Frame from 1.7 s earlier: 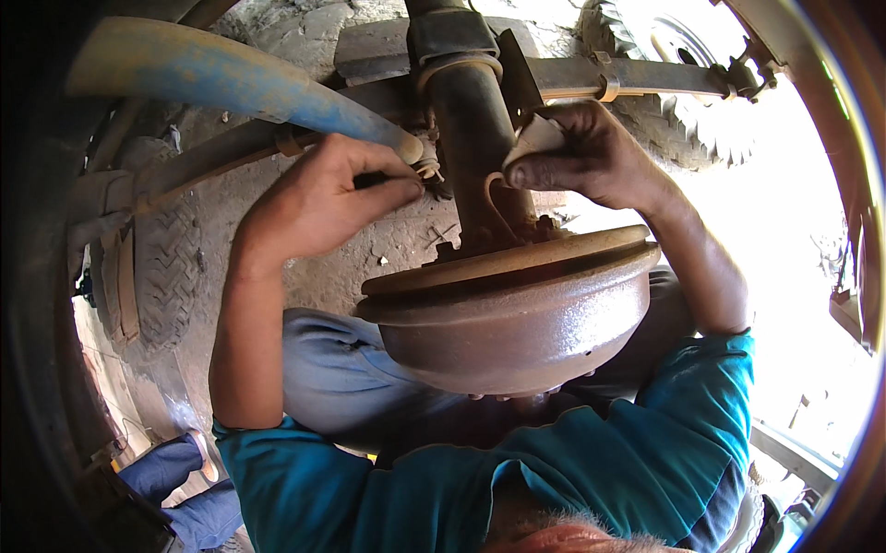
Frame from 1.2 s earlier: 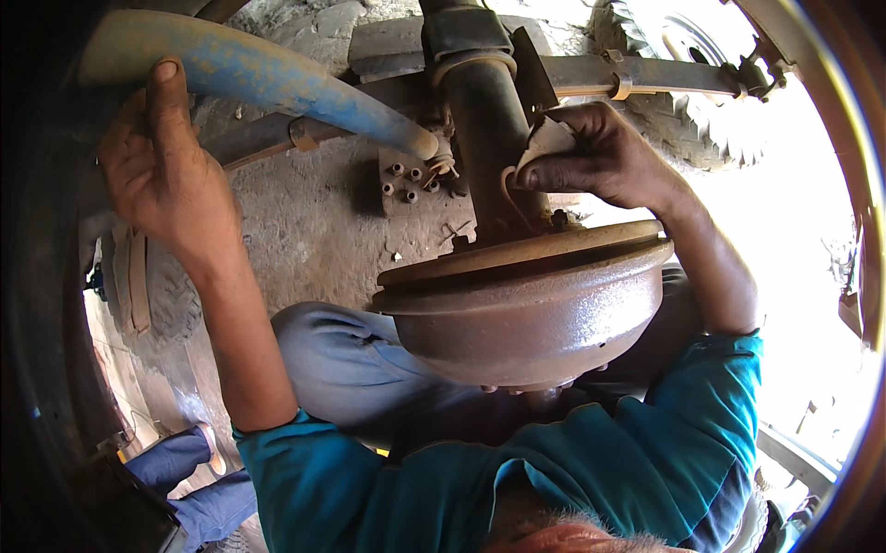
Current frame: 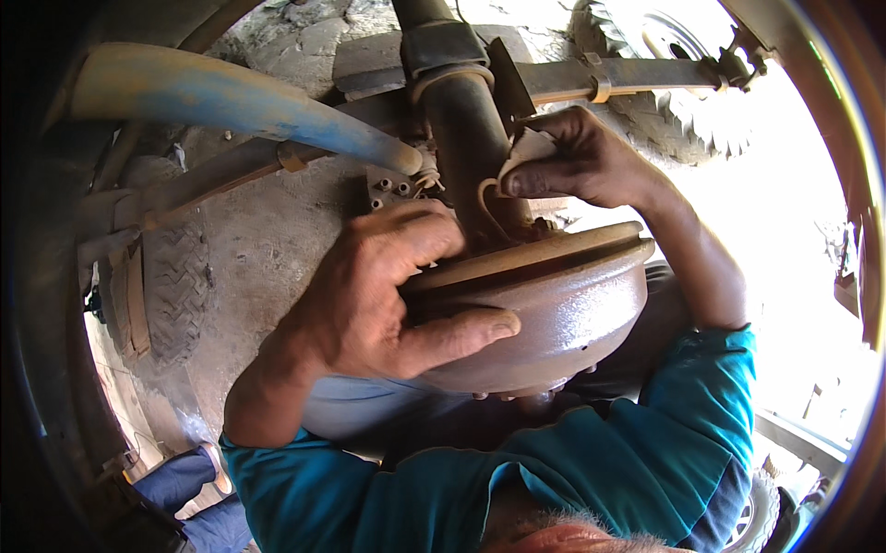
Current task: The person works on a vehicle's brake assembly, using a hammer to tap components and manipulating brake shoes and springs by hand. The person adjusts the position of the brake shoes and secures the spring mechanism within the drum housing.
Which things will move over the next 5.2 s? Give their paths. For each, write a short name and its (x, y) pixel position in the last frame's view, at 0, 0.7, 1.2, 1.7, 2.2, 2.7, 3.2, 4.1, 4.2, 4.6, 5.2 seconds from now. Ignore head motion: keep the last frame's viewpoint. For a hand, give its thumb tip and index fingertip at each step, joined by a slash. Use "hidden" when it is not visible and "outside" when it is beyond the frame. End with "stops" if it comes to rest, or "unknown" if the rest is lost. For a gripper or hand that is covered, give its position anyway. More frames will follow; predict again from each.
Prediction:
small folded piece of sandpaper: (529, 148) (528, 143) (536, 151) (547, 133) (533, 147) (515, 147) (505, 142) (511, 147) (522, 147) (511, 147) (518, 156)
left hand: (495, 340)/(460, 267) (505, 343)/(464, 271) (499, 342)/(468, 267) (497, 344)/(449, 277) (496, 341)/(449, 275) (493, 343)/(470, 271) (494, 344)/(486, 262) (489, 340)/(480, 263) (491, 341)/(481, 264) (491, 342)/(478, 265) (493, 341)/(474, 266)
right hand: (507, 194)/(499, 177) (510, 189)/(502, 171) (510, 188)/(500, 164) (527, 170)/(512, 146) (507, 193)/(502, 174) (497, 196)/(487, 172) (490, 187)/(480, 172) (491, 189)/(482, 174) (499, 187)/(492, 172) (492, 192)/(481, 172) (508, 192)/(489, 155)

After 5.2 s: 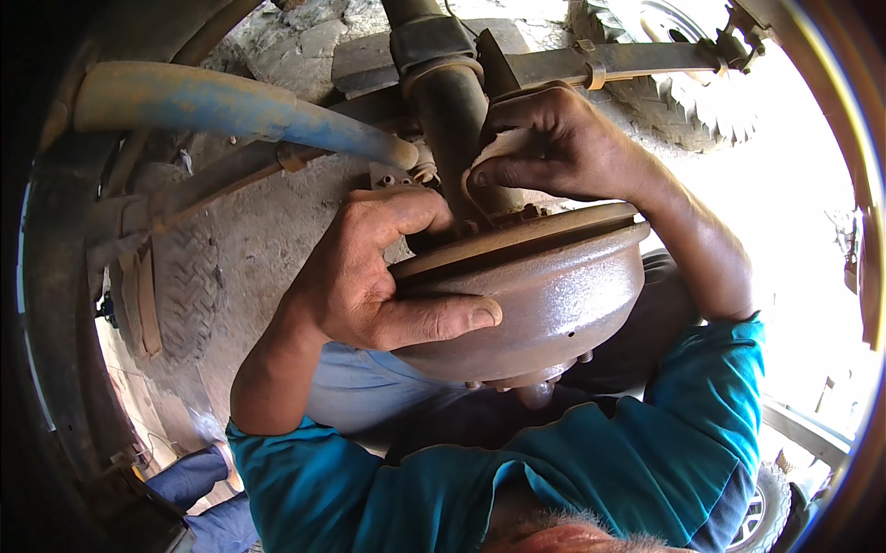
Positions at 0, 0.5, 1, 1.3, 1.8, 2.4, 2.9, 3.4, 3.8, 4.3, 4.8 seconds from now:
small folded piece of sandpaper: (507, 144) (502, 140) (505, 145) (518, 145) (511, 128) (532, 133) (525, 139) (522, 131) (520, 125) stops
left hand: (481, 328)/(462, 252) (479, 326)/(469, 248) (480, 323)/(470, 246) (478, 326)/(464, 251) (485, 325)/(460, 257) (484, 325)/(456, 259) (481, 331)/(474, 250) (477, 330)/(476, 247) (473, 332)/(470, 248) (475, 328)/(472, 248) (478, 330)/(479, 246)
right hand: (499, 180)/(479, 144) (494, 180)/(475, 143) (487, 184)/(478, 149) (502, 182)/(490, 155) (495, 172)/(489, 154) (511, 168)/(500, 145) (509, 177)/(508, 161) (508, 172)/(501, 158) stops

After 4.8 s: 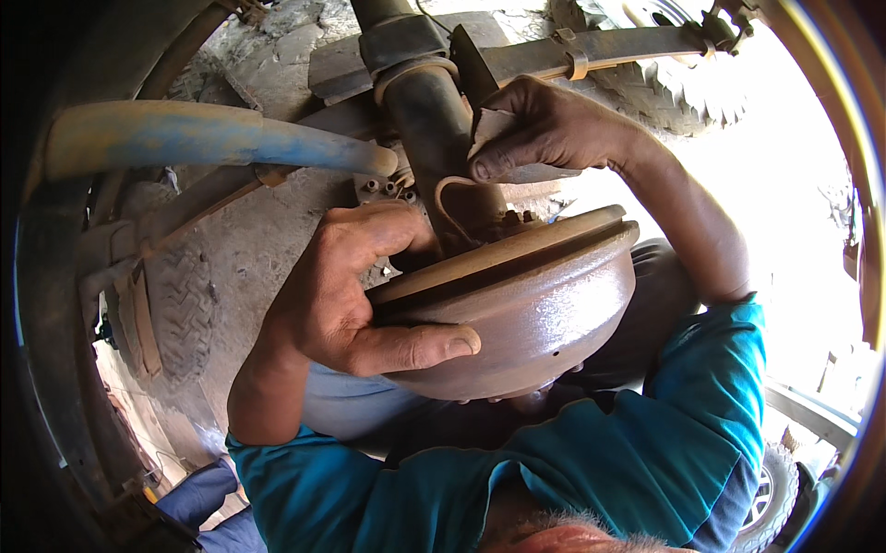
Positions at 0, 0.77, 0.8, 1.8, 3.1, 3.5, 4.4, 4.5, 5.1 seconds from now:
small folded piece of sandpaper: (491, 129) (497, 137) (493, 140) (520, 142) (517, 145) (499, 147) (508, 122) (519, 132) (544, 168)
left hand: (460, 349)/(457, 262) (459, 351)/(452, 263) (459, 351)/(453, 263) (461, 348)/(457, 265) (463, 349)/(459, 264) (464, 351)/(465, 262) (458, 351)/(439, 269) (459, 353)/(435, 271) (464, 363)/(434, 280)
right hand: (484, 179)/(477, 157) (479, 183)/(480, 170) (479, 183)/(479, 170) (494, 186)/(494, 154) (495, 188)/(499, 158) (486, 193)/(480, 168) (502, 145)/(487, 123) (513, 150)/(493, 130) (524, 177)/(501, 168)

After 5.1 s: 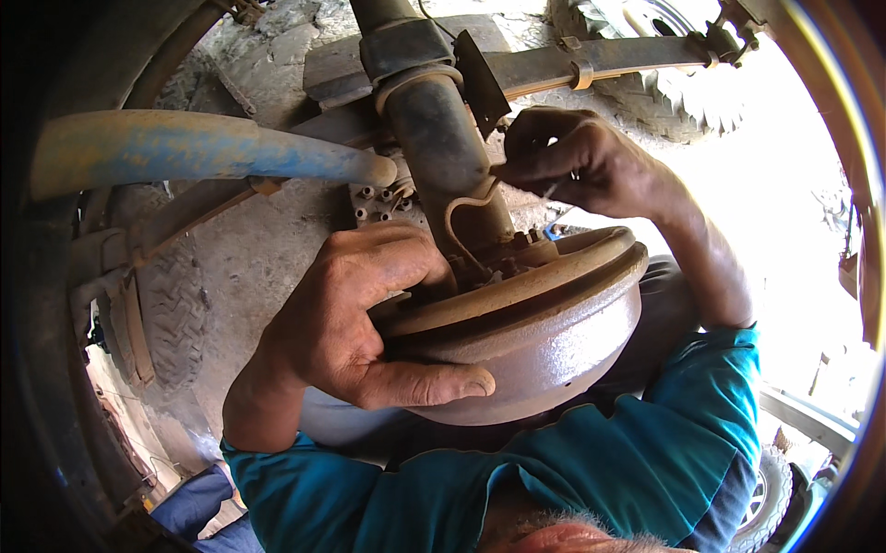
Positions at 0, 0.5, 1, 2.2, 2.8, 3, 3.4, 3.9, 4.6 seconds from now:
small folded piece of sandpaper: (551, 184) (546, 129) (539, 184) (521, 171) (539, 168) (531, 193) (539, 158) (523, 169) (531, 141)
left hand: (474, 391)/(442, 306) (466, 387)/(440, 300) (457, 377)/(435, 292) (460, 371)/(447, 288) (465, 388)/(448, 288) (466, 380)/(470, 277) (462, 376)/(455, 283) (459, 376)/(444, 284) (468, 378)/(448, 292)
right hand: (530, 193)/(507, 184) (534, 150)/(523, 134) (530, 194)/(500, 181) (517, 185)/(487, 177) (529, 183)/(496, 175) (525, 199)/(491, 191) (526, 171)/(505, 161) (518, 170)/(494, 159) (533, 145)/(516, 137)

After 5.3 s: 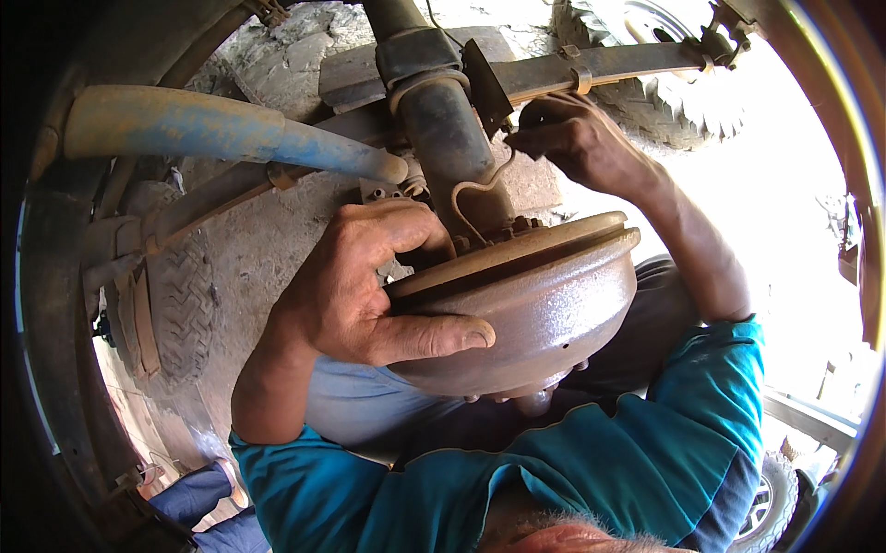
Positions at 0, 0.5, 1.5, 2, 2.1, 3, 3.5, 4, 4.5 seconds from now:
small folded piece of sandpaper: (533, 149) (537, 165) (532, 160) (533, 162) (527, 170) (529, 150) (519, 164) (513, 167) (521, 161)
left hand: (472, 359)/(444, 266) (469, 356)/(446, 266) (462, 350)/(464, 259) (459, 351)/(465, 258) (459, 352)/(465, 258) (482, 370)/(478, 263) (489, 356)/(470, 265) (478, 368)/(441, 266) (466, 366)/(428, 278)
right hand: (534, 145)/(516, 142) (533, 160)/(510, 152) (529, 173)/(516, 161) (523, 166)/(518, 162) (521, 177)/(511, 173) (535, 156)/(520, 156) (527, 172)/(497, 172) (510, 184)/(472, 184) (514, 174)/(484, 170)

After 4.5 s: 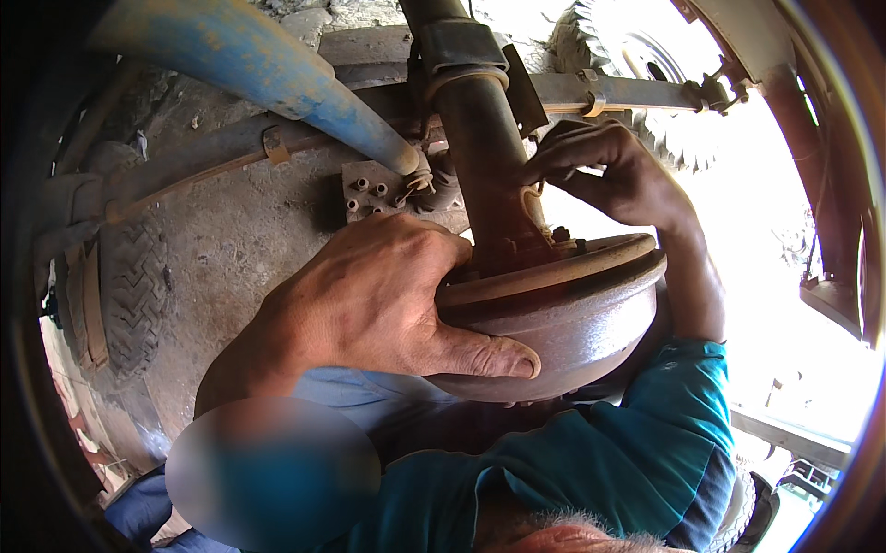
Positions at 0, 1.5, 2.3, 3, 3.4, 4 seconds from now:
small folded piece of sandpaper: (559, 174) (547, 209) (573, 214) (588, 183) (558, 229) (559, 234)
left hand: (519, 373)/(455, 280) (497, 384)/(438, 298) (495, 385)/(441, 302) (479, 393)/(441, 300) (461, 407)/(449, 294) (433, 411)/(429, 295)
right hand: (548, 185)/(523, 176) (559, 207)/(538, 233) (553, 215)/(546, 243) (579, 184)/(552, 174) (557, 232)/(543, 224) (555, 233)/(546, 227)

